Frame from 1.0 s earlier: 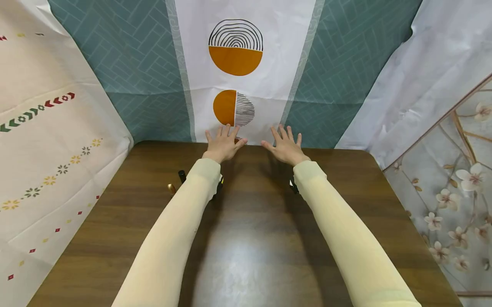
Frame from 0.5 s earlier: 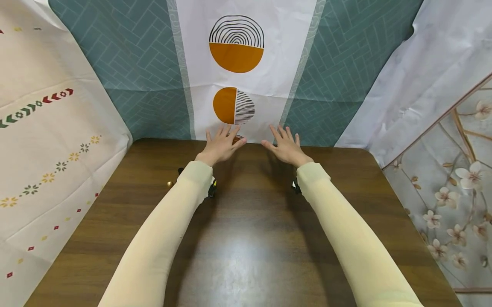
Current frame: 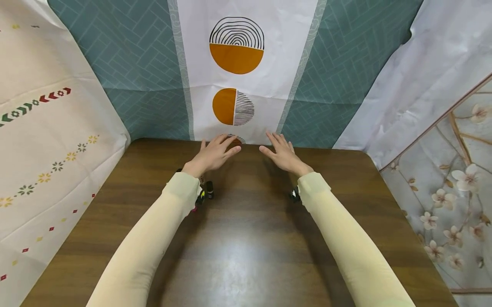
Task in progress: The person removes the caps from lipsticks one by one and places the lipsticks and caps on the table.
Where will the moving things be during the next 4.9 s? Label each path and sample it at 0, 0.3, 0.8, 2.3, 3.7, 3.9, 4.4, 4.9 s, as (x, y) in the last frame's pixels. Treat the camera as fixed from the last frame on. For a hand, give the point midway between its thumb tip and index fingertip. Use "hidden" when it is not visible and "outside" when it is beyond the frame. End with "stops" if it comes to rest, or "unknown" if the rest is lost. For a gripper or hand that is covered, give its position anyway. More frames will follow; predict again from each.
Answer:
black lipstick with peach tip: (211, 194) (211, 194) (211, 194) (211, 194) (220, 194) (226, 192) (239, 188) (251, 184)
black lipstick cap: (209, 185) (209, 185) (209, 185) hidden (217, 185) (222, 183) (235, 181) (248, 178)
left hand: (236, 141) (234, 143) (231, 152) (221, 184) (217, 186) (222, 184) (236, 178) (248, 176)
right hand: (261, 138) (260, 141) (256, 151) (254, 172) (254, 176) (254, 176) (252, 180) (255, 181)

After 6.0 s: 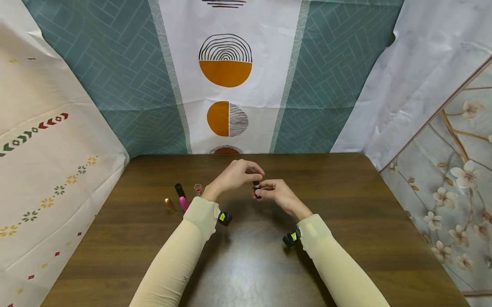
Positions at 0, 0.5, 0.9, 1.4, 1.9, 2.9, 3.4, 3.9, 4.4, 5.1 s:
black lipstick with peach tip: (258, 194) (259, 191) (258, 192) (258, 192) (258, 192) (257, 191) (266, 184) (278, 178) (284, 176) (291, 176)
black lipstick cap: (256, 184) (259, 181) (259, 181) (259, 181) (258, 181) (251, 168) (255, 170) (264, 174) (265, 180) (275, 181)
left hand: (261, 177) (265, 171) (265, 171) (265, 172) (263, 173) (255, 160) (258, 162) (267, 167) (269, 174) (280, 176)
right hand: (253, 190) (254, 188) (254, 187) (254, 187) (254, 188) (254, 196) (262, 188) (274, 180) (280, 178) (288, 178)

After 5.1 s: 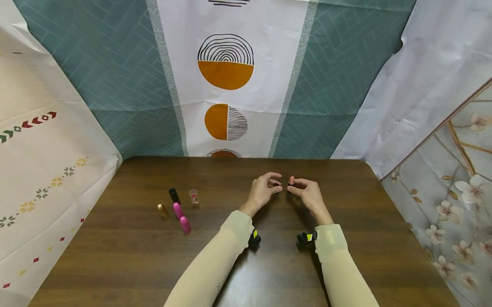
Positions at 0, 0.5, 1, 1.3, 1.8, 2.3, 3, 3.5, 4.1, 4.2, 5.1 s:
black lipstick cap: (274, 188) (281, 190) (283, 190) (283, 191) (281, 189) (284, 193) stops
left hand: (280, 182) (285, 188) (288, 191) (288, 191) (287, 188) (275, 176) (261, 177) (253, 177) (237, 175) (235, 173) (212, 180)
right hand: (287, 185) (288, 191) (289, 192) (289, 193) (290, 185) (293, 172) (279, 174) (265, 181) (252, 187) (250, 187) (240, 193)

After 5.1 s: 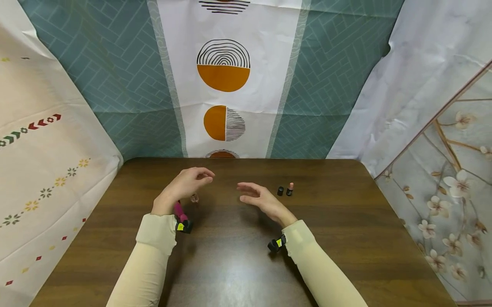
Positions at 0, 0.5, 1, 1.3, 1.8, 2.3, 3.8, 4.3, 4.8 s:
rose-gold lipstick: (194, 199) (194, 199) (194, 199) (195, 199) (200, 203) (208, 199) (224, 198) (229, 195) (230, 196)
clear lipstick cap: hidden hidden hidden hidden (197, 196) (206, 193) (226, 188) (231, 185) (231, 185)
left hand: (211, 179) (208, 189) (201, 194) (198, 197) (200, 193) (210, 193) (230, 178) (234, 176) (234, 175)
right hand: (237, 191) (235, 195) (231, 197) (231, 198) (225, 198) (220, 199) (219, 198) (224, 194) (225, 195)

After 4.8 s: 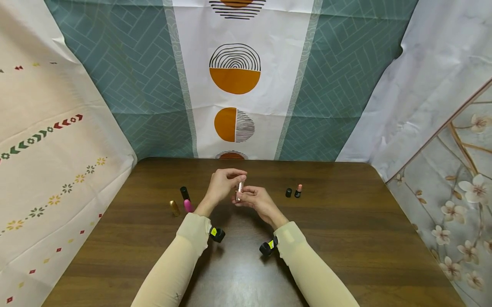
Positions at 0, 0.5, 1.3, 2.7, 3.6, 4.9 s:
rose-gold lipstick: (239, 195) (242, 196) (252, 192) (279, 185) (303, 187) (302, 198)
clear lipstick cap: (241, 185) (244, 184) (245, 171) (255, 180) (288, 191) (293, 199)
left hand: (243, 175) (246, 175) (242, 160) (257, 169) (292, 180) (298, 198)
right hand: (234, 195) (237, 196) (247, 192) (276, 186) (301, 191) (298, 204)

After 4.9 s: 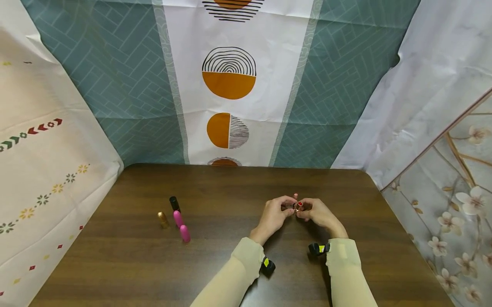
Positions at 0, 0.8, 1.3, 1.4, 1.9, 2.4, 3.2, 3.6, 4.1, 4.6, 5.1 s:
left hand: (294, 207) (294, 207) (295, 206) (294, 204) (285, 188) (271, 180) (261, 180) (248, 185) (227, 194) (210, 206) (202, 227)
right hand: (294, 213) (294, 210) (299, 207) (301, 205) (299, 187) (277, 193) (260, 197) (253, 203) (246, 205) (236, 209) (229, 214)

